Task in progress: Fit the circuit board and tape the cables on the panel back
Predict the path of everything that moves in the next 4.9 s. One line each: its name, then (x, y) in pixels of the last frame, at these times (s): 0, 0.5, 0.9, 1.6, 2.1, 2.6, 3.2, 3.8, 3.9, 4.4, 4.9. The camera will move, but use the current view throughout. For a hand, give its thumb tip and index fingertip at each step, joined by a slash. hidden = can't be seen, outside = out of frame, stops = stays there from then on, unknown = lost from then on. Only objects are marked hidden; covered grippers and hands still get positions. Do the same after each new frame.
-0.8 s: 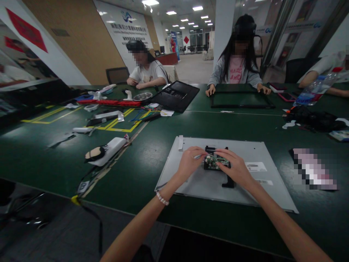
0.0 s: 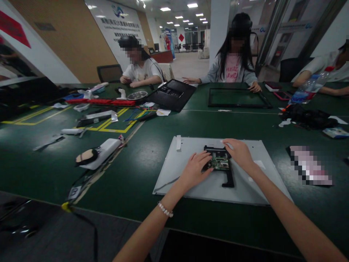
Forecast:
long white tape strip: (178, 143) (178, 143) (178, 143) (178, 142) (179, 143) (186, 149) (192, 166) (192, 165) (193, 166) (190, 162) (192, 169)
left hand: (211, 169)/(213, 158) (211, 169)/(214, 159) (211, 170)/(213, 159) (179, 141)/(181, 135) (178, 139)/(182, 136) (181, 145)/(183, 144) (185, 158)/(189, 157) (185, 163)/(190, 159) (188, 167)/(193, 164) (190, 171)/(195, 163) (192, 171)/(194, 159)
right hand: (226, 145)/(222, 144) (223, 149)/(219, 150) (223, 148)/(219, 149) (225, 150)/(220, 146) (230, 154)/(224, 148) (224, 158)/(217, 149) (201, 187)/(194, 178) (198, 187)/(192, 175) (198, 186)/(191, 175) (196, 188)/(192, 178) (200, 203)/(195, 185)

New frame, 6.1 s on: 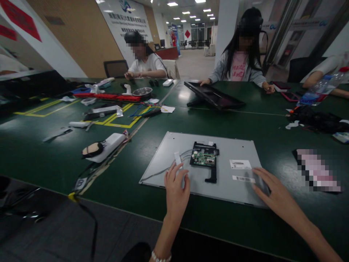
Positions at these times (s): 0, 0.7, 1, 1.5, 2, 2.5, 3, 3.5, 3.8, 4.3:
gray metal display panel: (207, 167) (190, 163) (180, 162) stops
green circuit board in black bracket with cables: (204, 157) (204, 157) (204, 157) (172, 151) (171, 148) (167, 144) (168, 141) stops
long white tape strip: (178, 159) (178, 159) (178, 159) (178, 159) (178, 159) (178, 159) (178, 159) (178, 159) (146, 143) hidden
short white tape strip: (211, 143) (211, 143) (211, 143) (211, 143) (211, 143) (196, 137) (183, 132) (173, 127) hidden hidden
left hand: (186, 176)/(190, 173) (185, 178)/(190, 174) (184, 178)/(189, 175) (184, 172)/(184, 161) (179, 158)/(177, 148) (175, 141)/(173, 138) (172, 132)/(174, 133) (167, 129)/(170, 126) (149, 137)/(152, 134) unknown
right hand: (255, 187)/(253, 171) (221, 174)/(220, 159) (208, 171)/(209, 157) (196, 169)/(196, 156) (190, 162)/(189, 152) stops

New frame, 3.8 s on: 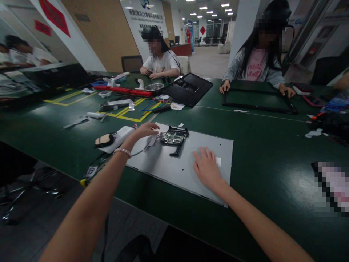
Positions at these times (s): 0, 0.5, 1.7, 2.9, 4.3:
gray metal display panel: (183, 161) (183, 161) (187, 165) (234, 186) (235, 184)
long white tape strip: (153, 138) hidden (169, 123) (169, 123) (172, 119)
right hand: (196, 162)/(194, 153) (195, 162)/(194, 153) (234, 155)/(235, 147) (263, 168)/(269, 159) (257, 168)/(260, 158)

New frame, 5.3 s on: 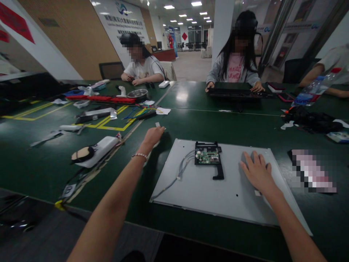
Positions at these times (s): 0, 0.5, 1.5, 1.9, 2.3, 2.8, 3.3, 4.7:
green circuit board in black bracket with cables: (208, 156) (208, 156) (208, 156) (208, 156) (208, 156) (210, 157) (215, 163) (218, 167)
long white tape strip: (158, 125) (158, 125) (164, 127) (177, 147) (176, 142) (178, 148) stops
short white tape strip: (164, 130) (187, 142) (187, 144) stops
left hand: (162, 131)/(163, 131) (185, 145)/(186, 146) (161, 131)/(162, 133) (175, 155)/(176, 158) (186, 148)/(188, 145) (207, 167)/(210, 152) (211, 175)/(216, 160) (217, 184)/(220, 168)

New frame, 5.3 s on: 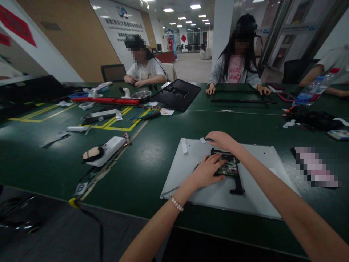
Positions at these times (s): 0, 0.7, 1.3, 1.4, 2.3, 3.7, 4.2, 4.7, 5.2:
long white tape strip: (184, 146) (184, 146) (184, 146) (184, 146) (184, 146) (184, 146) (184, 145) (185, 146) (200, 162)
short white tape strip: (203, 140) (203, 140) (203, 140) (205, 141) (229, 151) stops
left hand: (225, 178)/(227, 162) (224, 179)/(227, 163) (225, 178)/(227, 163) (225, 178)/(227, 163) (224, 177)/(226, 162) (224, 173)/(224, 155) (183, 140)/(182, 134) (184, 140)/(187, 139) (197, 154)/(197, 156)

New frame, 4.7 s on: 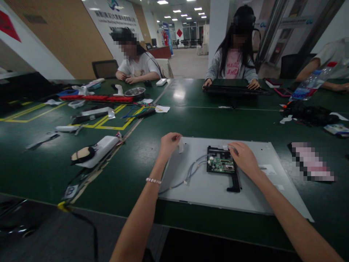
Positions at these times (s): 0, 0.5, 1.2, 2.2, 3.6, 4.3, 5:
gray metal display panel: (227, 176) (227, 176) (227, 176) (227, 176) (227, 176) (205, 169) (174, 161)
long white tape strip: (181, 145) (195, 161) (195, 164) (197, 167) (139, 152) stops
left hand: (179, 138)/(182, 138) (193, 153)/(192, 154) (190, 159)/(195, 158) (190, 162)/(195, 162) (219, 190)/(223, 182) (255, 202)/(248, 181) (205, 186)/(208, 170)
right hand: (231, 148)/(226, 146) (210, 168)/(200, 159) (201, 181)/(196, 177) (201, 186)/(199, 185) (281, 176)/(281, 164) (249, 177)/(241, 163) (209, 169)/(205, 156)

